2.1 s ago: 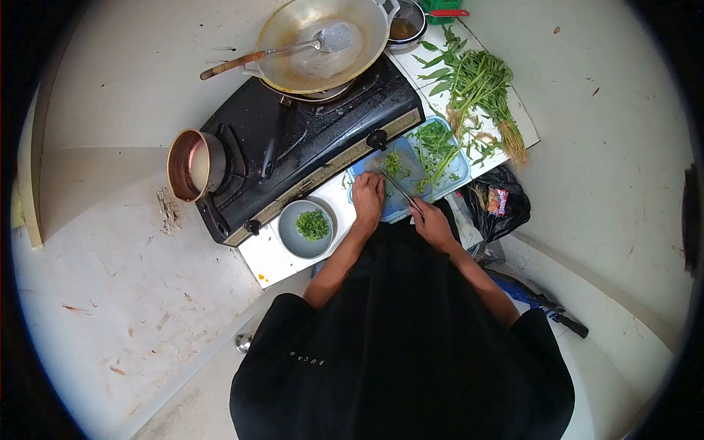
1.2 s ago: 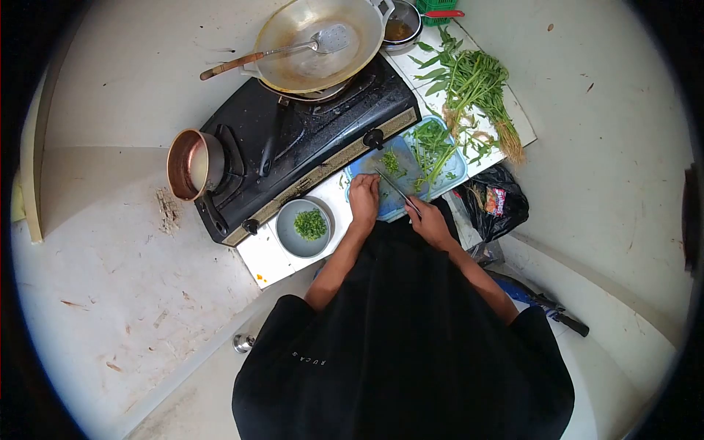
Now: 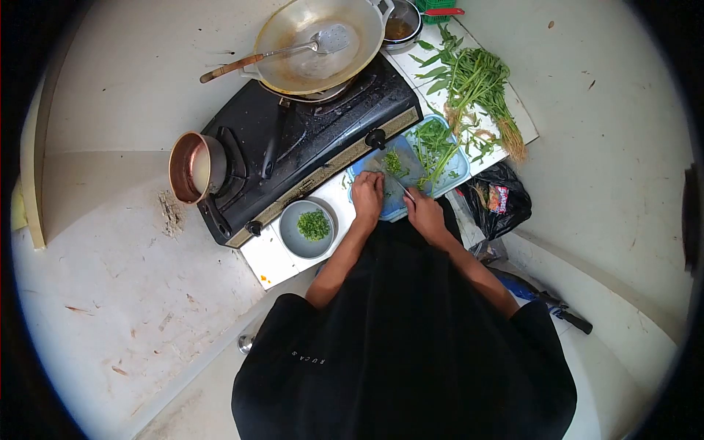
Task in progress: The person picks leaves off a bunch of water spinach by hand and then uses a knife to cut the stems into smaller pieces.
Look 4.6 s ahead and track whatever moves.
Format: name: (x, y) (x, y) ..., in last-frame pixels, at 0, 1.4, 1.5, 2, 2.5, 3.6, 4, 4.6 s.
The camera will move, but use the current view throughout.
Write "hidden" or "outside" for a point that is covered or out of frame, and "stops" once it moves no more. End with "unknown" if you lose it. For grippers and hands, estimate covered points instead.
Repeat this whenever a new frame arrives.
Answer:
kitchen knife: (401, 186) (397, 184) (398, 189) (394, 184) (397, 186) (399, 185) (415, 180) (406, 185)

